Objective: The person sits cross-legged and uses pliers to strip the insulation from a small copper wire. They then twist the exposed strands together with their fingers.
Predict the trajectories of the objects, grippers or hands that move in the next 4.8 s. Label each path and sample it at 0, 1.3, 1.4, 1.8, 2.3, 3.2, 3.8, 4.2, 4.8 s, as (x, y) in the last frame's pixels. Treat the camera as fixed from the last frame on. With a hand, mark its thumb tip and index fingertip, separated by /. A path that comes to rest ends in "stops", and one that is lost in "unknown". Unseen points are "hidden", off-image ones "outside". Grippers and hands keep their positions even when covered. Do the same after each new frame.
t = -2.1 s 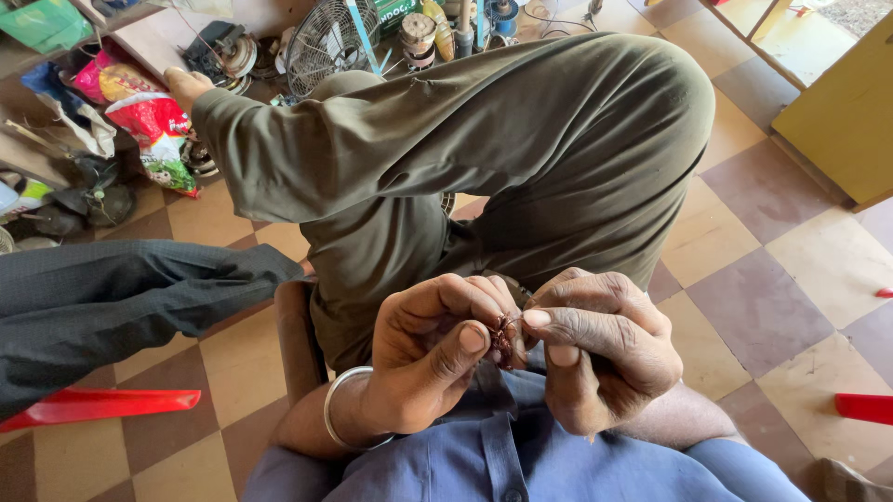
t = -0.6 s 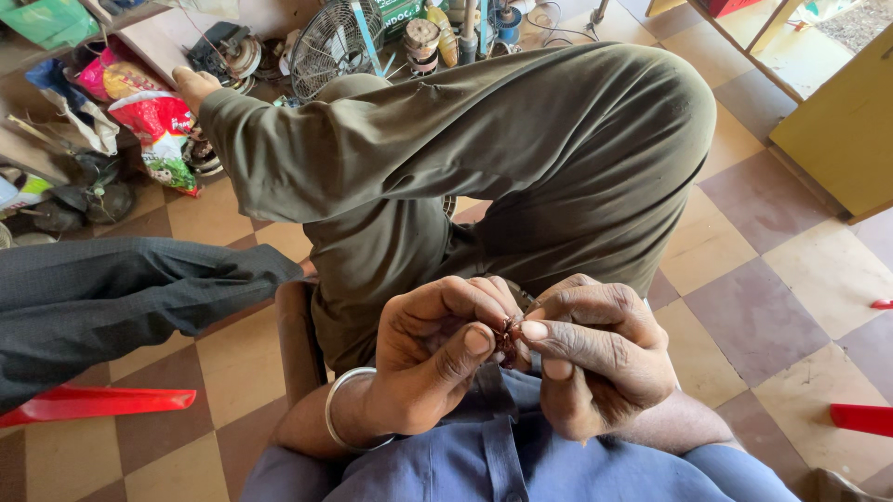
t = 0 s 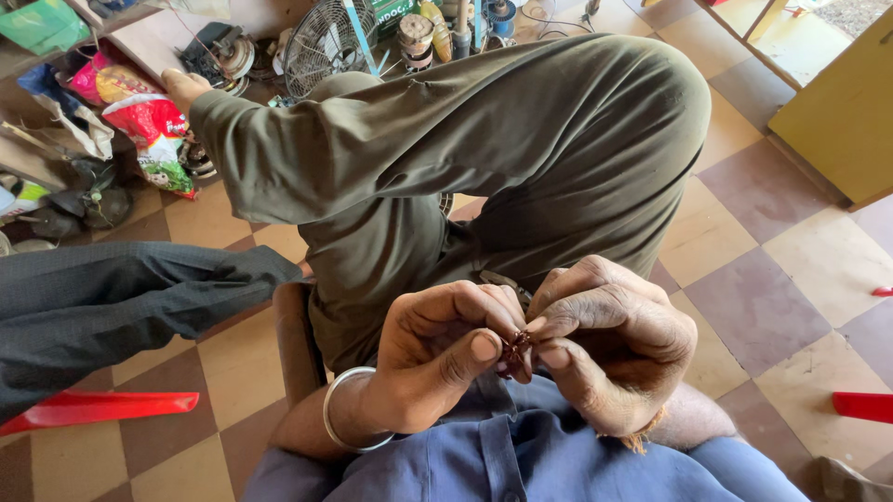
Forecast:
small copper wire bundle: (513, 351) (507, 331) (508, 331) (497, 319) (475, 303) (457, 297) (459, 293) (470, 296) (484, 296)
left hand: (482, 347)/(517, 347) (479, 333)/(501, 324) (479, 332)/(501, 322) (465, 318)/(491, 307) (446, 304)/(469, 302) (426, 299)/(449, 293) (432, 298)/(454, 293) (444, 305)/(461, 298) (463, 305)/(472, 294)
right hand: (545, 340)/(544, 322) (528, 320)/(539, 316) (528, 319)/(536, 314) (553, 318)/(545, 298) (541, 305)/(528, 284) (505, 307)/(500, 283) (511, 308)/(502, 273) (511, 309)/(509, 276) (492, 314)/(510, 298)

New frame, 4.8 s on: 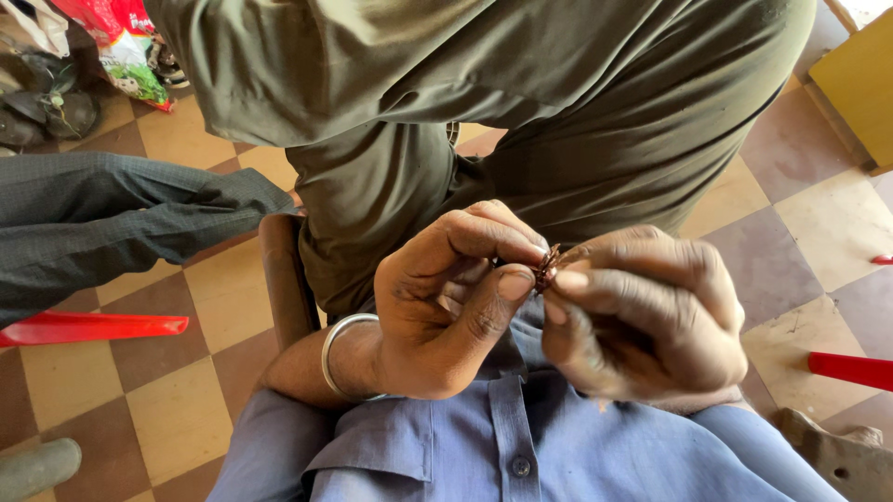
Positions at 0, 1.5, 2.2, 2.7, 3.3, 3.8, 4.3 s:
small copper wire bundle: (546, 269) (548, 287) (536, 283) (542, 284) (543, 265) (546, 255) (562, 274)
left hand: (518, 280)/(530, 264) (515, 279)/(537, 285) (506, 277)/(527, 267) (503, 281)/(532, 276) (516, 268)/(526, 257) (519, 269)/(524, 243) (554, 285)/(538, 261)
right hand: (551, 292)/(584, 275) (595, 269)/(592, 257) (542, 285)/(579, 268) (615, 297)/(602, 278) (585, 277)/(579, 269) (553, 280)/(575, 251) (569, 280)/(586, 260)

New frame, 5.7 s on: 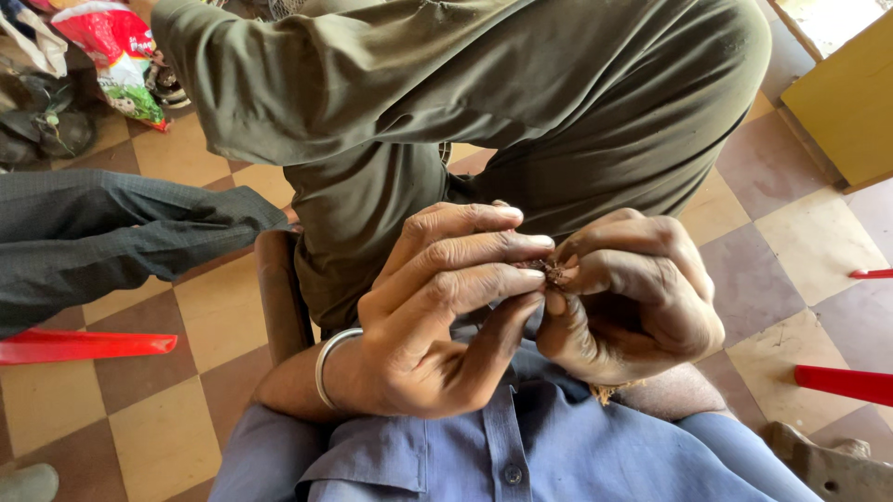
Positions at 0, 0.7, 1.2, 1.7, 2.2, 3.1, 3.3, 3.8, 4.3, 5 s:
small copper wire bundle: (551, 269) (536, 275) (529, 274) (524, 271) (517, 278) (512, 269) (506, 271) (506, 268) (482, 271) (476, 284)
left hand: (538, 287)/(530, 265) (520, 300)/(511, 277) (511, 287)/(503, 260) (510, 290)/(503, 277) (505, 293)/(496, 283) (503, 289)/(495, 275) (497, 293)/(488, 284) (493, 288)/(478, 270) (480, 285)/(461, 279) (468, 292)/(458, 284)
right hand: (540, 274)/(574, 261) (505, 292)/(555, 276) (516, 278)/(558, 260) (509, 271)/(552, 258) (499, 271)/(542, 261) (498, 266)/(540, 255) (494, 270)/(537, 256) (501, 253)/(538, 251) (469, 269)/(513, 263) (470, 277)/(513, 267)

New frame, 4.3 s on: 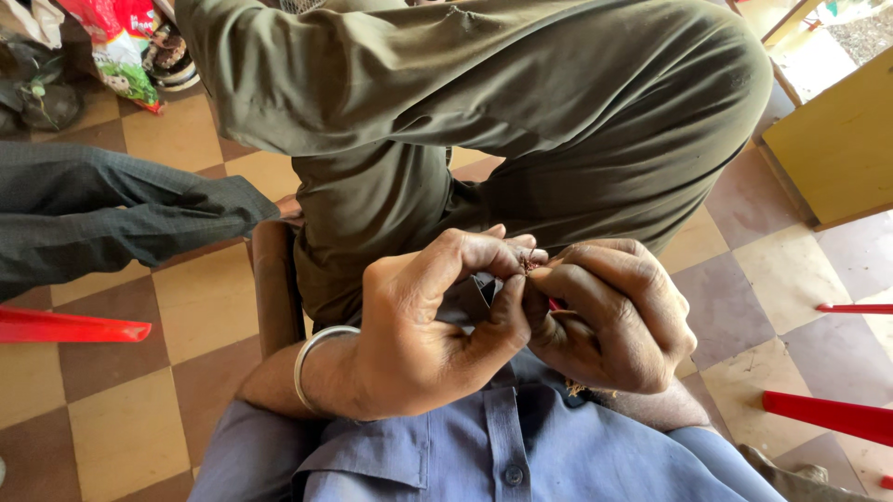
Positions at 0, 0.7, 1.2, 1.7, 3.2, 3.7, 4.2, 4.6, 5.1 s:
small copper wire bundle: (527, 266) (521, 278) (523, 274) (531, 283) (549, 275) (541, 280) (537, 303) (534, 295) (579, 327)
left hand: (526, 279)/(509, 272) (512, 285)/(504, 277) (515, 274)/(500, 271) (530, 302)/(510, 285) (534, 288)/(533, 248) (548, 309)/(532, 280) (543, 322)/(523, 289) (540, 313)/(559, 281) (576, 326)/(593, 305)
right hand: (512, 264)/(556, 261) (516, 271)/(558, 265) (532, 283)/(561, 262) (528, 293)/(557, 268) (559, 301)/(590, 283) (542, 299)/(576, 293) (545, 314)/(566, 317) (531, 306)/(568, 316) (594, 367)/(652, 307)

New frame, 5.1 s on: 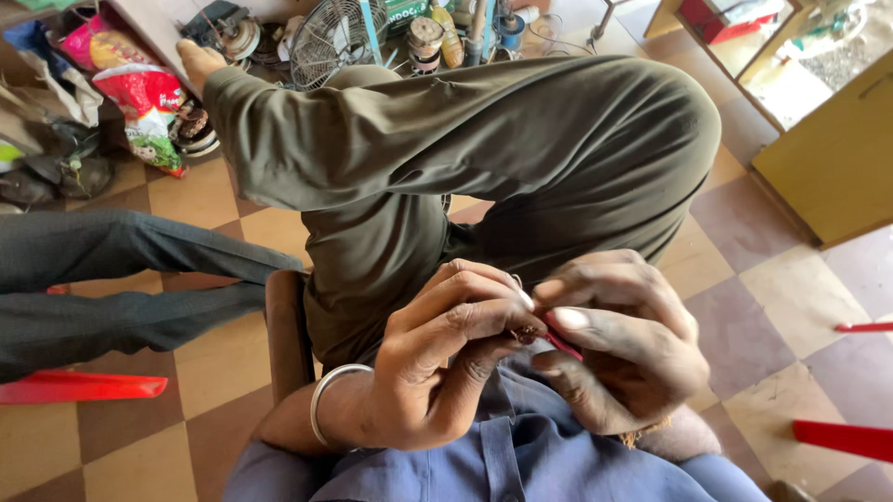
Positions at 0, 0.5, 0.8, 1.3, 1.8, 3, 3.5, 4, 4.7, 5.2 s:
small copper wire bundle: (523, 332) (533, 333) (541, 327) (545, 317) (544, 317) (537, 337) (538, 335) (454, 335) (413, 415) (412, 385)
red-handled pliers: (561, 343) (561, 343) (561, 343) (561, 343) (561, 343) (561, 343) (561, 343) (561, 343) (524, 363) (534, 357)
left hand: (522, 332)/(530, 313) (532, 336)/(547, 317) (531, 330)/(545, 318) (533, 323)/(541, 304) (531, 320)/(543, 297) (533, 348)/(550, 325) (543, 348)/(531, 332) (447, 360)/(450, 332) (401, 433)/(394, 413) (401, 419)/(396, 388)
right hand: (536, 364)/(570, 310) (528, 361)/(557, 319) (531, 357)/(575, 305) (548, 338)/(561, 296) (546, 342)/(563, 286) (557, 366)/(554, 331) (550, 336)/(561, 317) (542, 355)/(545, 337) (530, 393)/(530, 363) (553, 383)/(553, 356)

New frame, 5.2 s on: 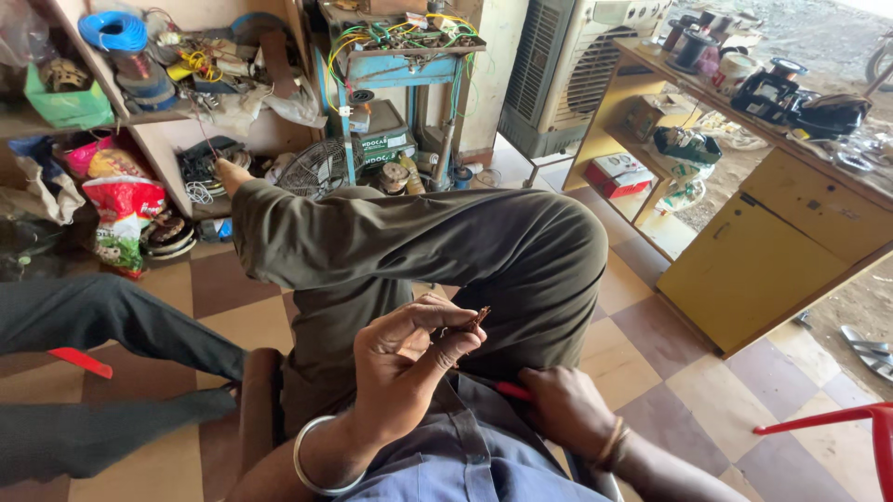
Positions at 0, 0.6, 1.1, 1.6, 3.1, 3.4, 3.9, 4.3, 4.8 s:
small copper wire bundle: (477, 317) (489, 328) (490, 337) (459, 345) (465, 402) (409, 390) (425, 411) (455, 345) (455, 382)
red-handled pliers: (513, 392) (530, 363) (530, 362) (512, 359) (521, 388) (483, 367) (493, 391) (491, 363) (498, 391)
left hand: (469, 339)/(470, 316) (484, 343)/(476, 324) (485, 351)/(479, 334) (468, 349)/(457, 337) (457, 404)/(470, 390) (410, 364)/(425, 349) (435, 401)/(447, 384) (446, 355)/(444, 344) (457, 392)/(452, 380)
right hand: (530, 407)/(528, 386) (547, 380)/(530, 317) (545, 380)/(540, 306) (531, 368)/(526, 334) (516, 376)/(521, 349) (494, 384)/(474, 324) (494, 394)/(481, 365) (497, 376)/(490, 305) (496, 384)/(485, 361)

